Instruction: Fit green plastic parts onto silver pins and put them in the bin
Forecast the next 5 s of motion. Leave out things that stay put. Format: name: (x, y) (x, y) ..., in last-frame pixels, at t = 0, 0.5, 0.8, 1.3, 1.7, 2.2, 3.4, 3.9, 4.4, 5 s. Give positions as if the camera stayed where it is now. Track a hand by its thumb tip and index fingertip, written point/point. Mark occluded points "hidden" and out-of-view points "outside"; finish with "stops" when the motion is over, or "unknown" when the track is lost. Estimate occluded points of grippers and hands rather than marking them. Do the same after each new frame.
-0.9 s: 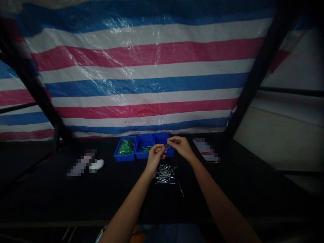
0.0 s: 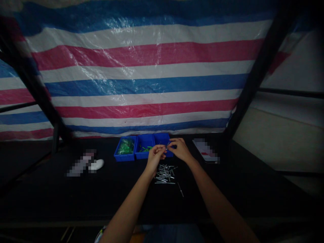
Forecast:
silver pin: hidden hidden (176, 169) (177, 169) (172, 153) (164, 147) stops
left hand: (166, 148)/(166, 147) (175, 160)/(175, 159) (177, 171)/(178, 169) (177, 170)/(179, 170) (174, 154)/(173, 155) (165, 147)/(164, 146) (163, 146)/(164, 146) (163, 148)/(163, 146) (163, 148)/(163, 146) (165, 149)/(166, 147)
right hand: (169, 147)/(168, 148) (170, 143)/(168, 143) (171, 141)/(169, 142) (171, 141)/(170, 141) (171, 141)/(169, 141) (166, 146)/(164, 145) (168, 143)/(167, 143) (170, 141)/(168, 141) (169, 141)/(168, 141) (168, 146)/(167, 148)

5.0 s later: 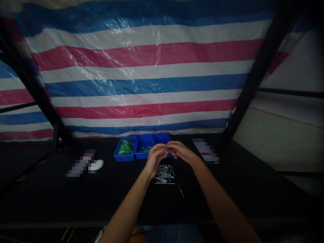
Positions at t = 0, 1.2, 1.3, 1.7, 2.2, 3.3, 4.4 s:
left hand: (165, 149)/(166, 147) (166, 150)/(164, 148) (166, 150)/(164, 148) (167, 150)/(165, 148) (166, 149)/(164, 148) (160, 146)/(157, 144) (163, 147)/(162, 145)

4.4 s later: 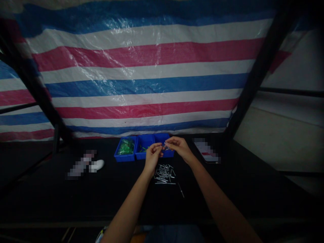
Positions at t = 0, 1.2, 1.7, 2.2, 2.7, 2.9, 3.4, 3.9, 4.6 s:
silver pin: hidden hidden hidden (171, 164) (165, 149) (162, 147) stops
left hand: (163, 147)/(163, 145) (177, 171)/(177, 171) (172, 168)/(176, 167) (173, 166)/(177, 164) (166, 149)/(164, 146) (163, 147)/(160, 144) (163, 147)/(160, 143) (163, 146)/(162, 145) (164, 146)/(165, 149)

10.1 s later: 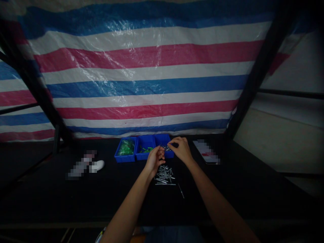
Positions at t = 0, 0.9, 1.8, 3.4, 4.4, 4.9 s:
left hand: (161, 147)/(164, 150) (161, 146)/(164, 149) (161, 146)/(163, 149) (163, 148)/(164, 153) (146, 140)/(152, 143) (142, 139)/(149, 142)
right hand: (169, 144)/(169, 144) (168, 147)/(168, 147) (168, 148)/(168, 145) (158, 174)/(156, 168) (160, 172)/(157, 171) (161, 170)/(158, 170)

